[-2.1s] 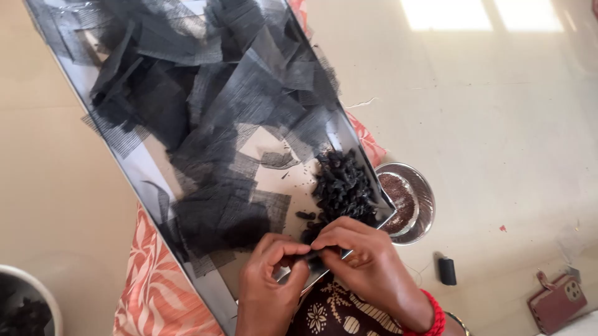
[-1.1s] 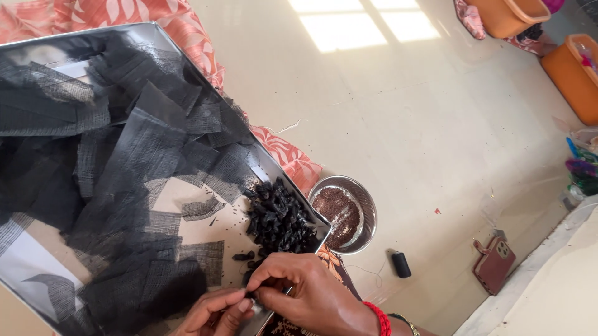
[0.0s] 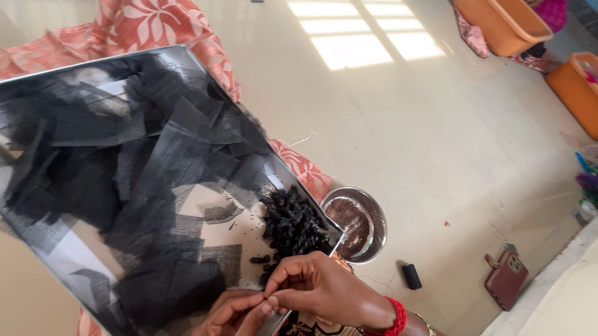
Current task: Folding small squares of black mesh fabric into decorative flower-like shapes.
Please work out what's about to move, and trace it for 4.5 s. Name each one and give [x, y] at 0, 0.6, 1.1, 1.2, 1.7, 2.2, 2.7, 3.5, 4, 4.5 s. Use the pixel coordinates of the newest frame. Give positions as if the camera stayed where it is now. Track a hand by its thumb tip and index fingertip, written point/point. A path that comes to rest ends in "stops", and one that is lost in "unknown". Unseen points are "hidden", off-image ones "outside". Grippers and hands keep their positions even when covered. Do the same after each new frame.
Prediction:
black mesh piece, folded small: [267, 298] [264, 301] [266, 307] [271, 307] [278, 298] [275, 301] [281, 307] [274, 297] [269, 298] [284, 276]
left hand: [264, 303]/[263, 302] [260, 304]/[256, 301] [262, 314]/[261, 312] [265, 312]/[266, 309] [274, 309]/[276, 304] [273, 311]/[272, 301] [276, 320]/[277, 319] [272, 308]/[274, 300] [267, 309]/[271, 296] [269, 308]/[267, 284]
right hand: [273, 300]/[268, 299] [272, 302]/[267, 299] [285, 320]/[274, 311] [289, 319]/[280, 312] [282, 294]/[279, 300] [278, 296]/[278, 296] [280, 300]/[279, 304] [282, 297]/[277, 296] [277, 297]/[272, 294] [292, 275]/[286, 268]

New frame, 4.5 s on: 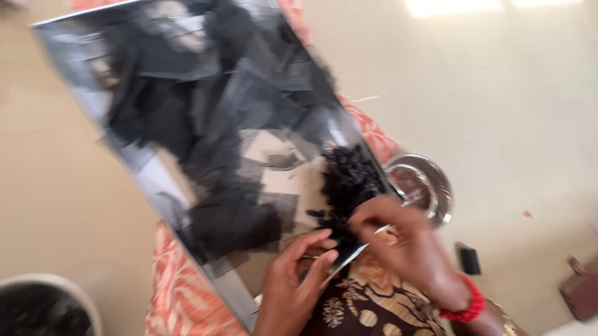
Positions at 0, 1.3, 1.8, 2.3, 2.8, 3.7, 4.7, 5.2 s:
black mesh square: [278, 211] [296, 200] [316, 241] [320, 246] [323, 250] [325, 250] [328, 256] [330, 254]
left hand: [332, 255]/[331, 232] [319, 243]/[326, 237] [313, 241]/[319, 239] [318, 248]/[316, 237] [312, 244]/[323, 234] [315, 250]/[326, 238] [321, 251]/[332, 238] [324, 255]/[335, 237]
right hand: [362, 228]/[357, 220] [313, 202]/[318, 190] [331, 246]/[335, 239] [400, 204]/[399, 195] [393, 211]/[396, 208] [408, 205]/[407, 204] [346, 243]/[335, 236] [352, 247]/[339, 240]

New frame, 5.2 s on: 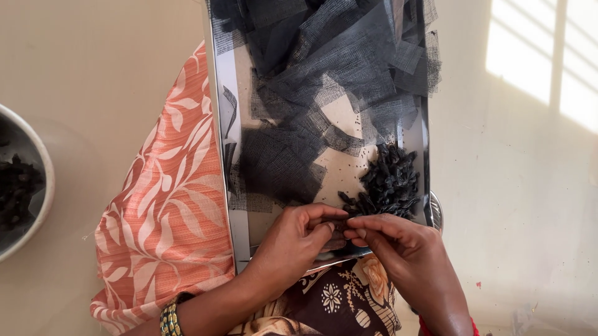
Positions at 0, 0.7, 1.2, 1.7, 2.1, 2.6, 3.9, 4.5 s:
right hand: [365, 234]/[354, 222] [366, 236]/[355, 221] [375, 233]/[366, 216] [363, 239]/[354, 221] [385, 234]/[377, 217] [468, 217]/[467, 202] [363, 246]/[354, 223] [361, 237]/[354, 223]

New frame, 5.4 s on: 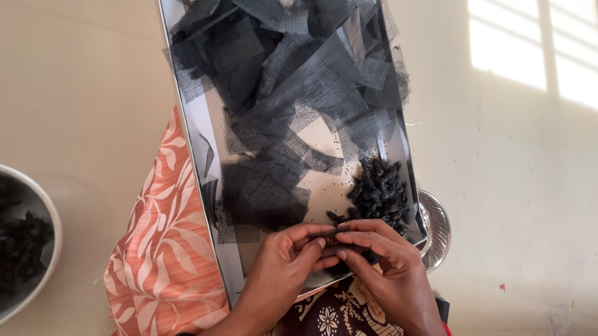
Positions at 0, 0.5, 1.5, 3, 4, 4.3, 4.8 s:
left hand: [322, 240]/[335, 232] [323, 238]/[335, 233] [322, 238]/[337, 236] [330, 238]/[342, 236] [331, 246]/[331, 238] [331, 250]/[330, 231] [336, 251]/[337, 242]
right hand: [345, 254]/[339, 237] [350, 249]/[344, 238] [350, 239]/[346, 231] [353, 238]/[349, 230] [347, 246]/[344, 235] [345, 249]/[338, 238] [353, 246]/[347, 239]

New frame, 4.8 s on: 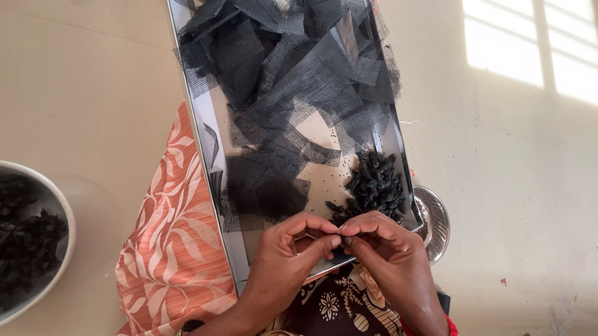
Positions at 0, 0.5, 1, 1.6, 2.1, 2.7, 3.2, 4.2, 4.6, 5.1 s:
black mesh square: [341, 238] [337, 238] [341, 237] [341, 242] [339, 244] [338, 248] stops
left hand: [335, 242]/[336, 234] [333, 238]/[334, 231] [337, 244]/[339, 236] [335, 249]/[341, 239] [328, 247]/[330, 241] [333, 258]/[336, 246] [327, 250]/[329, 247] [329, 252]/[333, 246] [329, 239]/[337, 240] [333, 250]/[329, 247]
right hand: [352, 239]/[346, 232] [341, 249]/[336, 230] [353, 239]/[346, 230] [350, 248]/[345, 240] [349, 253]/[342, 238] [341, 248]/[339, 255] [345, 263]/[336, 244] [343, 253]/[346, 246] [341, 255]/[338, 252] [341, 250]/[337, 246]

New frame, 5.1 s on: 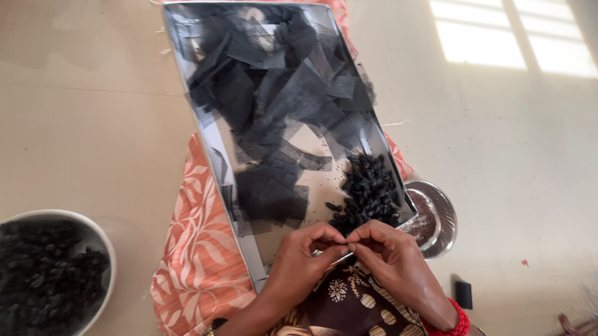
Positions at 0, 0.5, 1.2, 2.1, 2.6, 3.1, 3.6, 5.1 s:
black mesh square: [348, 245] [354, 205] hidden hidden hidden hidden hidden hidden
black mesh square: hidden hidden [258, 199] [334, 228] stops
left hand: [346, 248]/[343, 246] [348, 253]/[348, 248] [348, 254]/[344, 229] [326, 225]/[333, 221] [327, 226]/[335, 223] [325, 226]/[334, 223] [326, 226]/[335, 224] [328, 227]/[339, 223]
right hand: [354, 248]/[350, 245] [360, 214]/[359, 200] [262, 209]/[259, 194] [439, 182]/[435, 178] [396, 234]/[393, 229] [399, 232]/[394, 229] [393, 234]/[394, 230] [395, 228]/[394, 222]

